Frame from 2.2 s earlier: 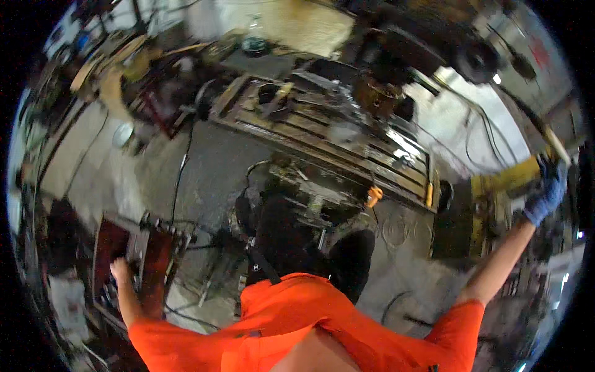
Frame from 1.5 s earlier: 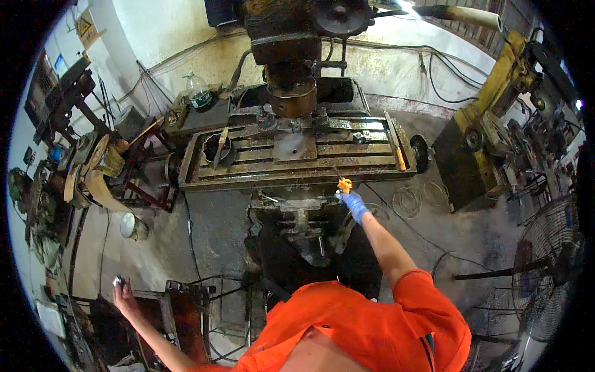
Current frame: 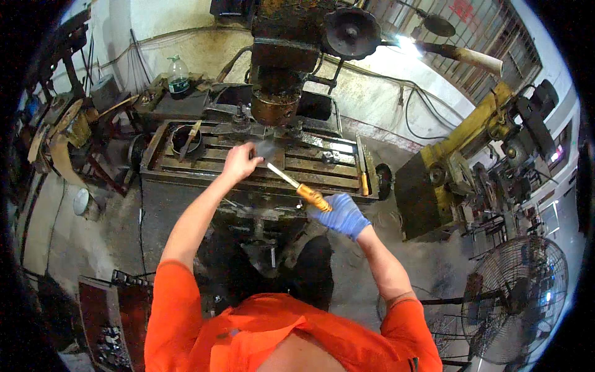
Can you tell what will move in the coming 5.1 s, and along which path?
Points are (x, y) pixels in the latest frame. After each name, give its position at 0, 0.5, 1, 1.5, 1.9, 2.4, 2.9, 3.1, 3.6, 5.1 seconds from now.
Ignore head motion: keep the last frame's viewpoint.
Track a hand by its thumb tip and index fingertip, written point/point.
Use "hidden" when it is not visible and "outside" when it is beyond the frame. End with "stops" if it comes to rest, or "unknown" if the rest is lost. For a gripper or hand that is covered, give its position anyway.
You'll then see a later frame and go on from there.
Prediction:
machine feed lever with pipe handle: (456, 53) (456, 53) (456, 53) (434, 96) (413, 108) (416, 110) (410, 112) (409, 115) (402, 119) (447, 86)
small metal block: (254, 153) (260, 144) (268, 135) (266, 134) (264, 134) hidden hidden hidden hidden hidden
left hand: (259, 159)/(251, 155) (260, 151)/(259, 144) (267, 139)/(258, 132) (267, 139)/(258, 136) (266, 139)/(257, 136) (179, 150)/(169, 136) (185, 157)/(174, 142) (179, 163)/(166, 148) (167, 172)/(155, 158) (98, 328)/(95, 333)
right hand: (309, 209)/(318, 207) (300, 204)/(307, 203) (376, 175)/(378, 168) (481, 133)/(466, 124) (463, 153)/(444, 150) (459, 153)/(441, 151) (451, 156)/(433, 157) (452, 162)/(431, 163) (439, 166)/(419, 169) (464, 116)/(468, 116)

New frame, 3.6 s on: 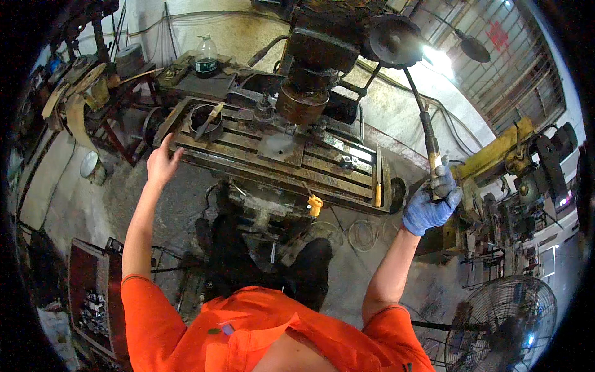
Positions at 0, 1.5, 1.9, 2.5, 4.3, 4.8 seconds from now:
yellow air blow gun: (314, 205) (314, 205) (314, 205) (314, 205) (224, 227) (309, 187)
machine feed lever with pipe handle: (430, 137) (477, 111) (474, 98) (465, 72) (493, 76) (493, 76)
left hand: (181, 150)/(171, 133) (83, 293)/(80, 297) (86, 287)/(84, 290) (164, 192)/(172, 191) (173, 185)/(183, 185) (165, 207)/(169, 210)
right hand: (458, 191)/(438, 190) (489, 144)/(492, 145) unknown

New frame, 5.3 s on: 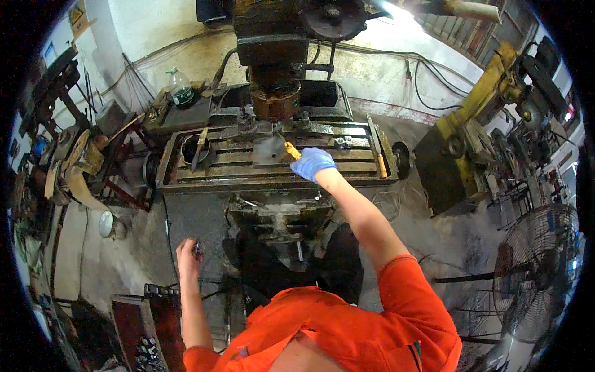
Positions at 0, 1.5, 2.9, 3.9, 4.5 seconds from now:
yellow air blow gun: (292, 151) (323, 194) stops
machine feed lever with pipe handle: (446, 7) (446, 7) (412, 77) (416, 79) (418, 76)
wooden-handled oil brush: (199, 149) (199, 149) (199, 149) (192, 153) (185, 162)
small metal block: (197, 248) (277, 130) (273, 130) hidden hidden
left hand: (192, 239)/(195, 241) (277, 140)/(275, 134) (276, 135)/(267, 129) (185, 167)/(184, 158) (174, 173)/(175, 166)
right hand: (300, 165)/(307, 163) (349, 207)/(352, 200) (478, 118)/(454, 113) (477, 121)/(457, 117) (478, 119)/(457, 109)

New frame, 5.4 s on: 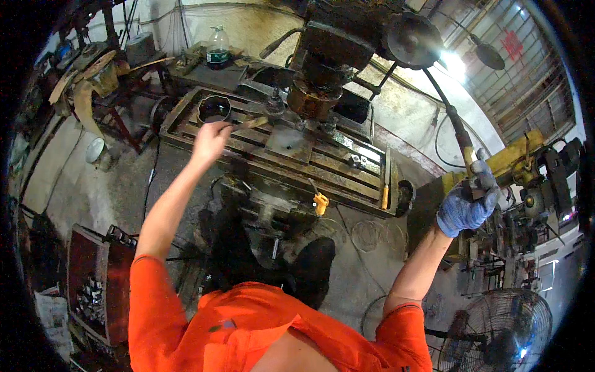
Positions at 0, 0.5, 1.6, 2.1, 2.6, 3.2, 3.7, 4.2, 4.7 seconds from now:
yellow air blow gun: (321, 201) (321, 201) (321, 201) (321, 201) (321, 201) (321, 201) (321, 201) (323, 199) (313, 170)
machine feed lever with pipe handle: (460, 130) (458, 132) (441, 139) (459, 140) (484, 138) (506, 114) (508, 103) stops
wooden-handled oil brush: (245, 125) (287, 124) (216, 110) stops
small metal block: hidden hidden hidden hidden hidden hidden hidden (73, 218) (129, 184)
left hand: (227, 127)/(228, 124) (279, 125)/(277, 123) (210, 129)/(208, 115) (111, 184)/(104, 176) (93, 277)/(88, 276) (99, 278)/(94, 276) (91, 276)/(87, 273) (69, 217)/(71, 217) (122, 179)/(122, 180)
right hand: (494, 190)/(476, 179) (492, 196)/(476, 187) (465, 202)/(447, 200) (481, 197)/(477, 182) (491, 158)/(497, 158) (532, 146)/(534, 131) (400, 204)/(398, 200) (313, 206)/(317, 210) (316, 186)/(324, 187)

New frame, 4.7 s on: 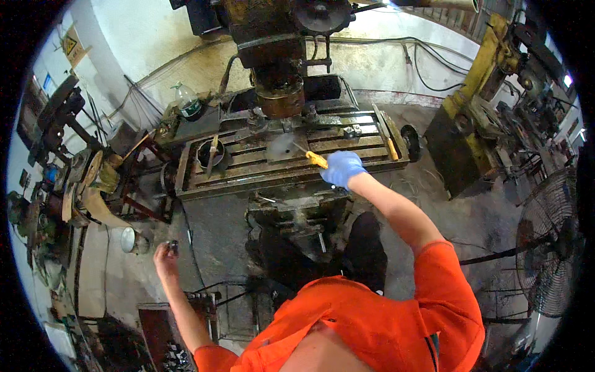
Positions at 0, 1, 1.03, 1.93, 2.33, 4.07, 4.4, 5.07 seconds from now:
yellow air blow gun: (316, 159) (339, 157) (338, 160) (339, 181) stops
machine feed lever with pipe handle: (437, 2) (437, 2) (437, 2) (437, 2) (437, 2) hidden (414, 90) (410, 70)
small metal block: (172, 246) (280, 141) (281, 141) (286, 128) (283, 128) hidden hidden hidden
left hand: (164, 245)/(165, 246) (279, 145)/(276, 138) (280, 146)/(277, 138) (289, 133)/(287, 127) (286, 131)/(276, 129) (195, 202)/(190, 196) (176, 220)/(173, 215) (156, 328)/(153, 327)
right hand: (327, 171)/(335, 168) (338, 173)/(338, 165) (337, 174)/(338, 166) (396, 198)/(397, 195) (451, 83)/(451, 68) unknown

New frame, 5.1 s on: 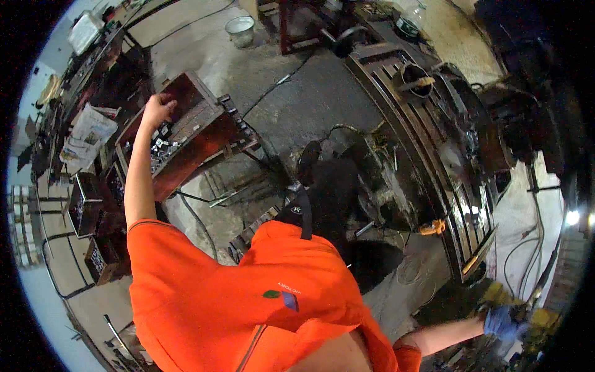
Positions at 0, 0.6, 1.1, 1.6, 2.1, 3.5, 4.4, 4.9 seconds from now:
yellow air blow gun: (434, 227) (434, 227) (434, 227) (434, 227) (438, 225) (464, 234) (428, 224) (428, 224)
machine feed lever with pipe handle: (544, 274) (557, 286) hidden hidden hidden hidden hidden hidden
small metal block: hidden hidden hidden (203, 56) (314, 68) (455, 157) (464, 149) (462, 145)
left hand: (174, 103)/(173, 99) (167, 129)/(169, 127) (166, 114)/(165, 111) (198, 48)/(205, 48) (304, 59)/(306, 62) (450, 160)/(455, 156) (460, 154)/(460, 143) (458, 150)/(458, 140)

